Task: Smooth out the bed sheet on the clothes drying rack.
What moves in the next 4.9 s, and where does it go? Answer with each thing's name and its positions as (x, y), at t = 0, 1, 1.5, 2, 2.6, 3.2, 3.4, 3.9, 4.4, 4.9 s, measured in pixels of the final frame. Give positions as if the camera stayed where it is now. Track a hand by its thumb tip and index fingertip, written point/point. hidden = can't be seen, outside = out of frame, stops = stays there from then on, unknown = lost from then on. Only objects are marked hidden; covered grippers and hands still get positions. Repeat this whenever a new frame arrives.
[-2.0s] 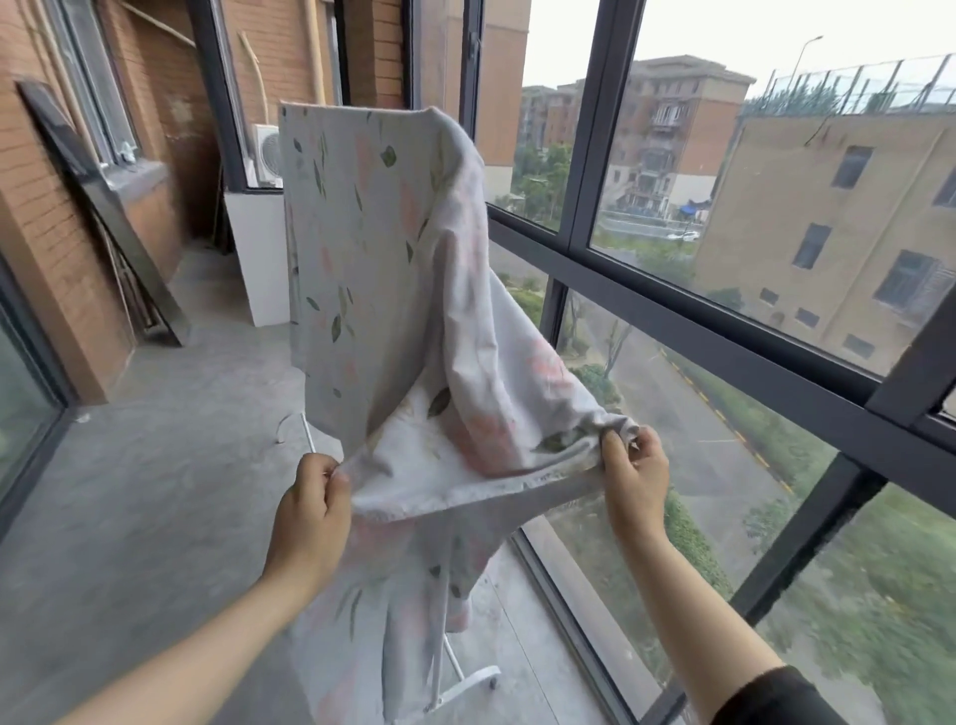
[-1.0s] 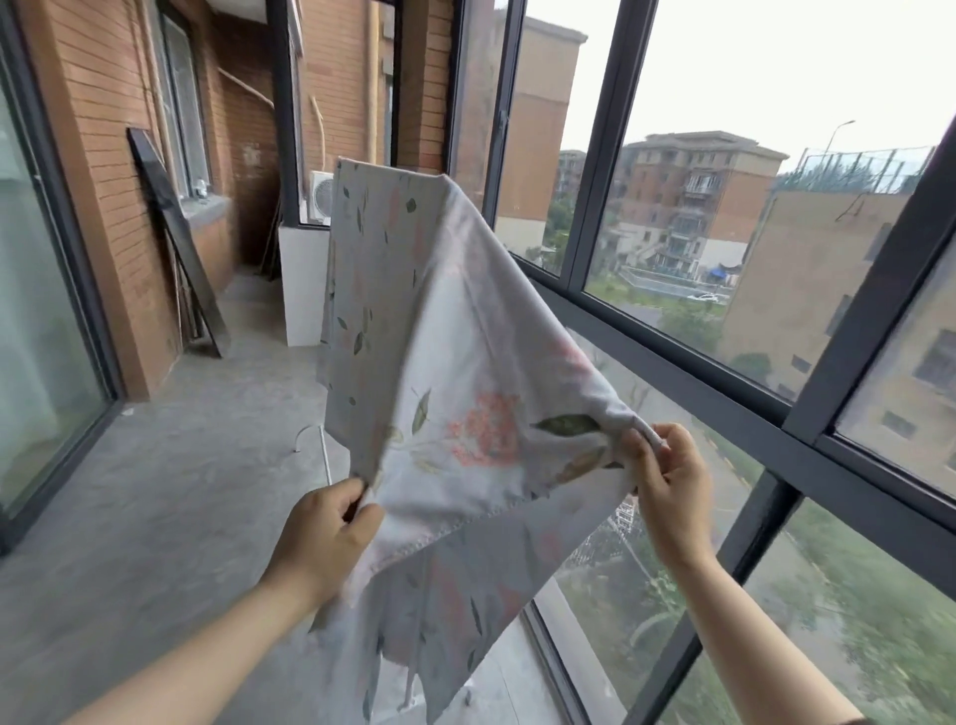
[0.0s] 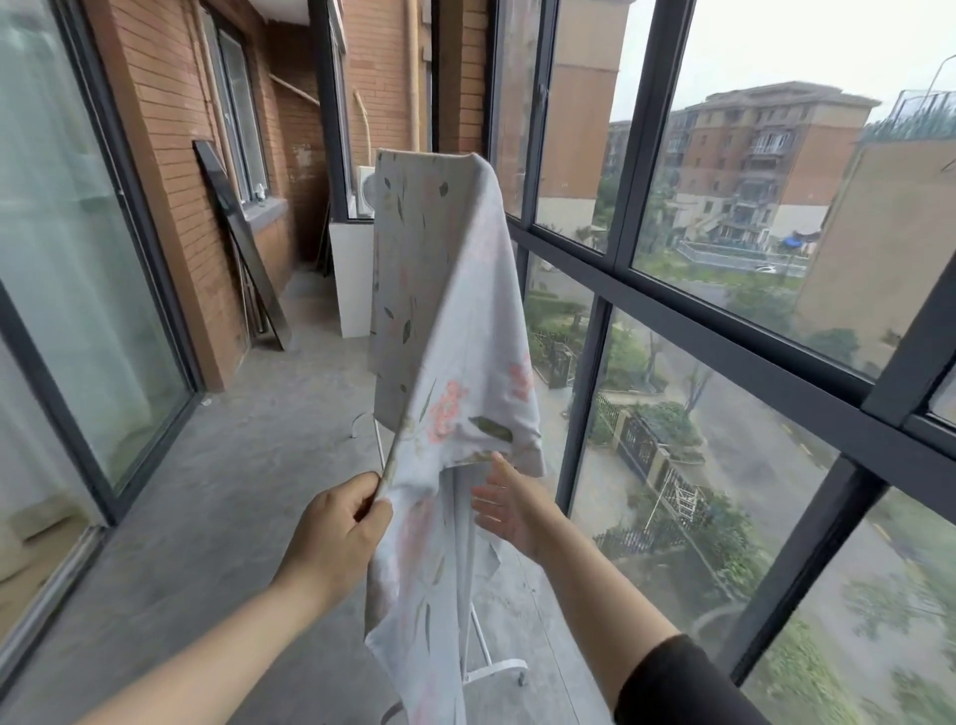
floral bed sheet: (433, 389) (462, 369) (536, 369) (539, 382) (529, 383) (463, 354) (463, 354) (440, 307) (451, 285) (449, 274)
left hand: (387, 498)/(357, 520) (442, 500)/(413, 515) (508, 375)/(492, 405) (513, 329)/(501, 361) (523, 315)/(522, 338) (416, 302)/(414, 317) (363, 288)/(362, 295) (362, 231)/(364, 235) (367, 202)/(370, 206) (365, 195)/(367, 197)
right hand: (488, 455)/(482, 473) (601, 400)/(602, 414) (894, 79)/(912, 58) (896, 119)/(909, 103) (823, 199)/(824, 192) (551, 229)/(542, 227) (473, 212)/(468, 215) (455, 159)/(460, 149) (441, 158)/(455, 165) (420, 154)/(431, 161)

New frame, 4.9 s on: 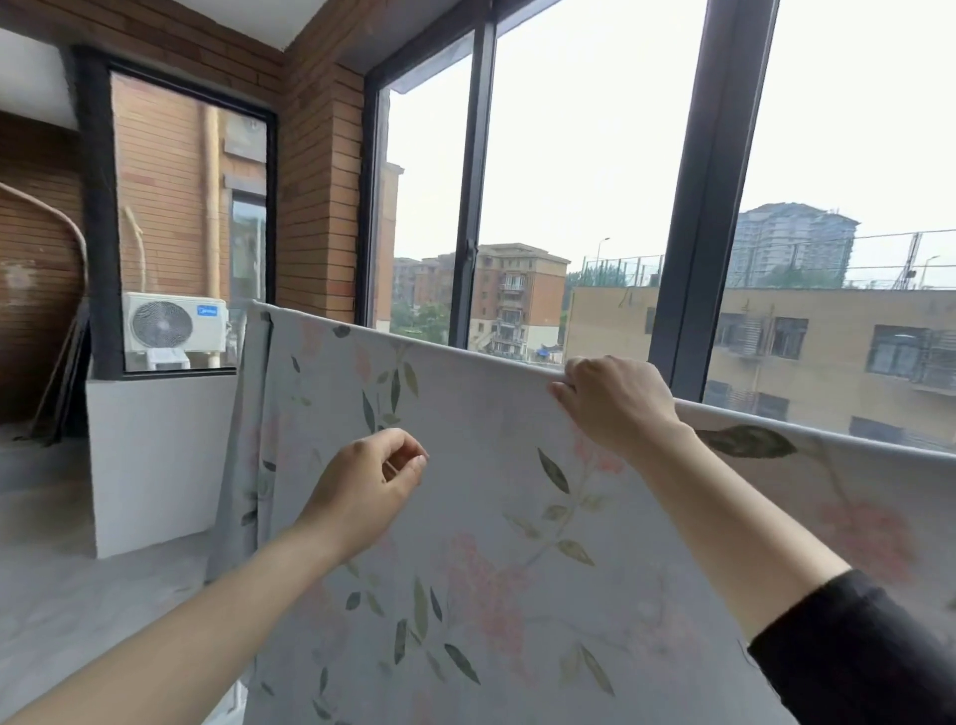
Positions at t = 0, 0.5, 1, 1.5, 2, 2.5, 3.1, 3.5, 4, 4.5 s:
floral bed sheet: (523, 553) (464, 492) (407, 458) (380, 434) (359, 419) stops
left hand: (418, 458)/(423, 463) (362, 407)/(364, 414) (289, 375)/(290, 380) (264, 358)/(265, 361) (248, 342)/(247, 345) (277, 313)/(282, 303) (280, 302)/(279, 304) (278, 295)/(283, 296) (287, 306)/(288, 306) (282, 311)/(289, 305)
right hand: (551, 372)/(580, 387) (443, 346)/(463, 356) (367, 330)/(389, 339) (319, 317)/(336, 325) (289, 310)/(300, 316) (284, 312)/(303, 319) (288, 313)/(303, 320) stops

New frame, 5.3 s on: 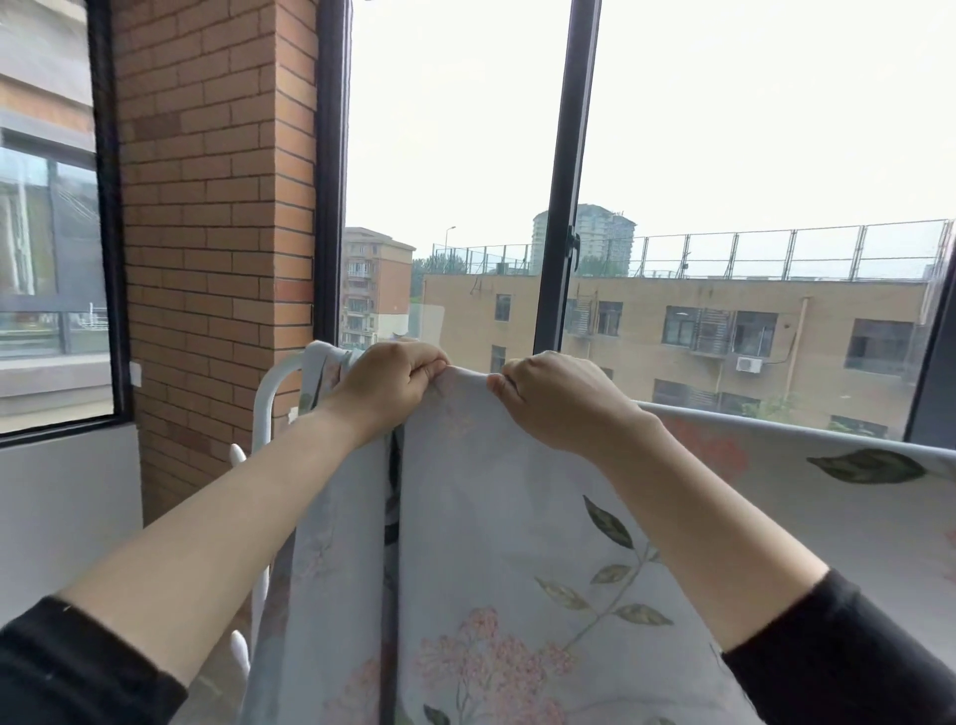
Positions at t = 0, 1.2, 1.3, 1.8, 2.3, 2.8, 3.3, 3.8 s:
floral bed sheet: (583, 561) (525, 528) (525, 525) (504, 523) (499, 524) (478, 528) (456, 524) (438, 510)
left hand: (434, 361)/(442, 370) (407, 383)/(391, 386) (411, 386)/(393, 384) (401, 372)/(385, 379) (401, 320)/(380, 336) (355, 338)/(318, 352) (353, 338)/(317, 357) (333, 337)/(303, 358)
right hand: (490, 366)/(516, 397) (460, 359)/(505, 402) (458, 359)/(498, 398) (456, 358)/(501, 402) (454, 359)/(497, 400) (454, 367)/(498, 401) (375, 356)/(399, 376) (380, 355)/(409, 382)

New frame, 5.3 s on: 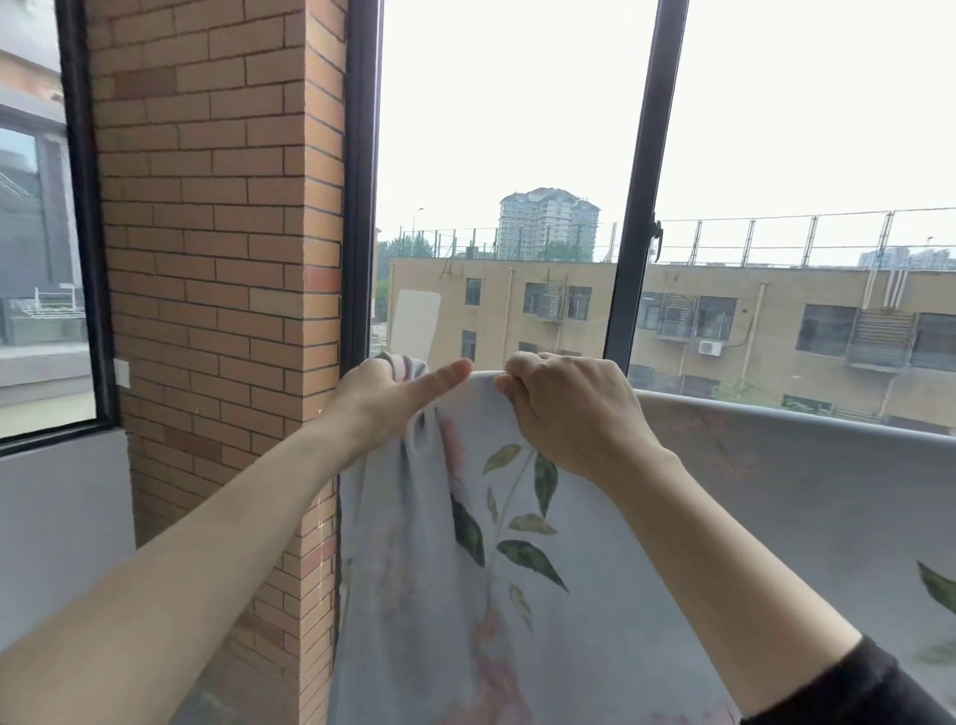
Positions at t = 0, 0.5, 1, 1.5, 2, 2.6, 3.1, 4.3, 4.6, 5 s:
floral bed sheet: (597, 561) (602, 553) (576, 558) (472, 559) (449, 551) (349, 552) (194, 574) (63, 486) (102, 549) (120, 564)
left hand: (466, 363)/(422, 395) (433, 350)/(417, 337) (424, 396)/(393, 383) (353, 386)/(339, 393) (315, 388)/(321, 394) (243, 379)/(253, 407) (184, 408)/(198, 428) (143, 408)/(134, 407) (199, 500)/(223, 471) (202, 508)/(212, 519)
right hand: (501, 364)/(517, 380) (506, 363)/(520, 380) (488, 369)/(515, 381) (436, 378)/(449, 413) (431, 372)/(447, 409) (411, 372)/(432, 369) (251, 443)/(292, 405) (134, 469)/(97, 502) (84, 517)/(57, 563) (45, 585)/(45, 620)

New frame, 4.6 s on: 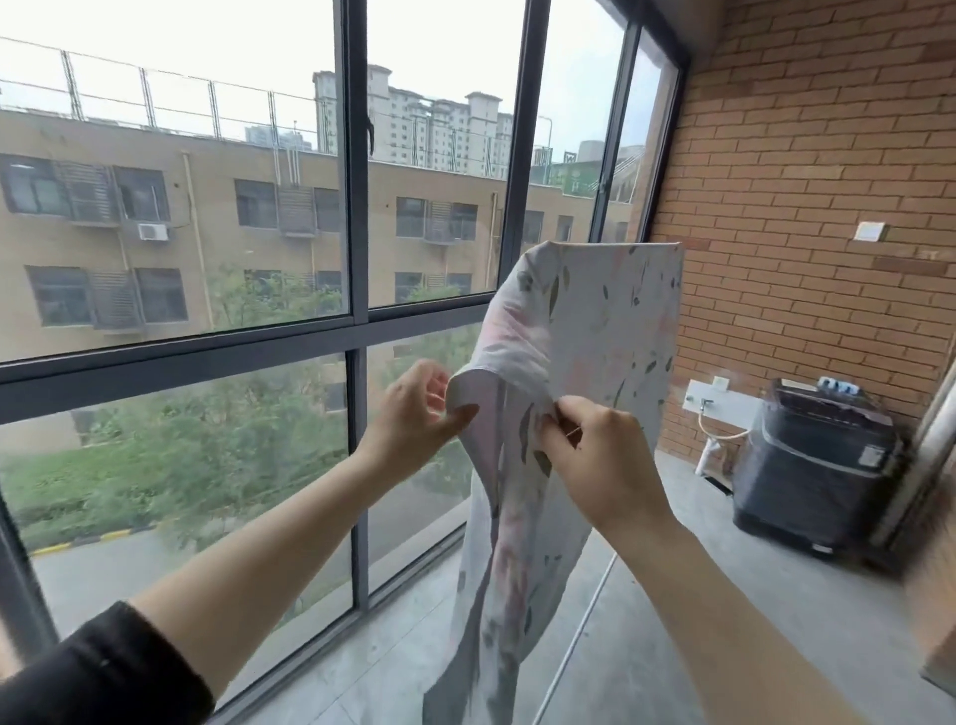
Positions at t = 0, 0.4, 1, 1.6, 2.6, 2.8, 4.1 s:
floral bed sheet: (560, 419) (565, 420) (442, 419) (346, 391) (320, 433) (320, 443) (413, 488)
left hand: (474, 407)/(448, 387) (452, 425)/(442, 438) (376, 331)/(368, 356) (362, 360)/(358, 366) (299, 470)/(268, 489) (298, 496)/(272, 510) (342, 562)/(341, 572)
right hand: (545, 412)/(558, 445) (594, 432)/(594, 453) (478, 318)/(482, 336) (354, 168)/(353, 191) (340, 193)/(334, 209) (312, 223)/(301, 239) (448, 554)/(433, 561)

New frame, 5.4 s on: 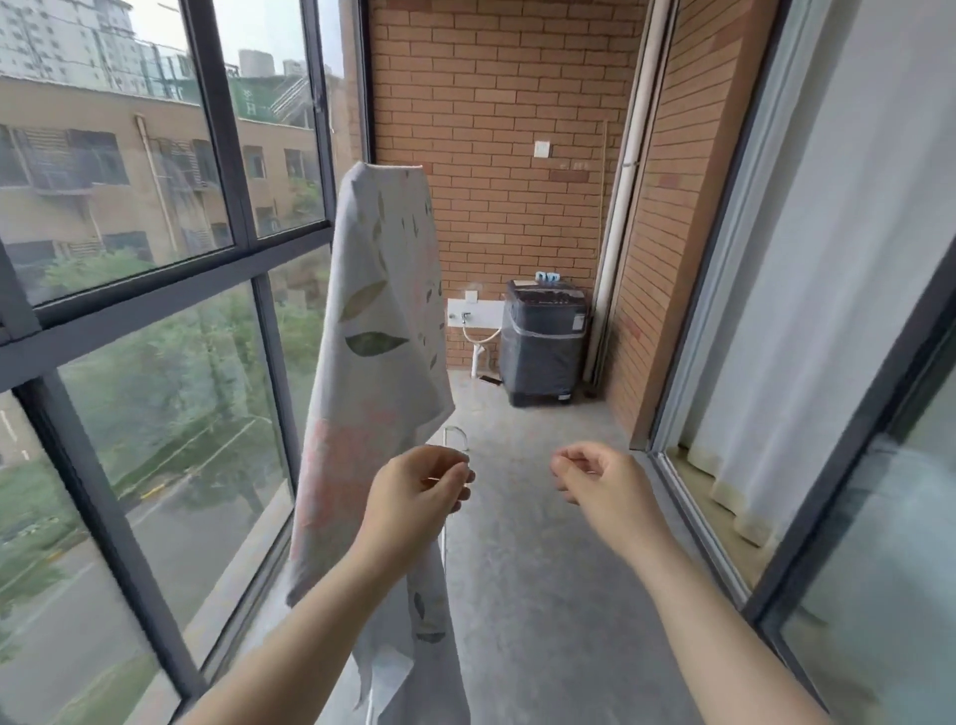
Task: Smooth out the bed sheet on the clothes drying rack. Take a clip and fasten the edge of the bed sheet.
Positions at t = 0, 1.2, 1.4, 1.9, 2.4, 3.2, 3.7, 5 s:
left hand: (455, 467)/(471, 465) (627, 391)/(631, 388) (616, 364)/(619, 362) (624, 331)/(626, 329) (594, 305)/(595, 303) (575, 273)/(577, 272) (559, 263)/(561, 263) (545, 253)/(547, 252)
right hand: (552, 459)/(550, 465) (693, 402)/(687, 402) (680, 374)/(674, 374) (667, 336)/(663, 335) (626, 308)/(623, 308) (601, 270)/(598, 271) (585, 262)/(583, 263) (569, 253)/(567, 253)

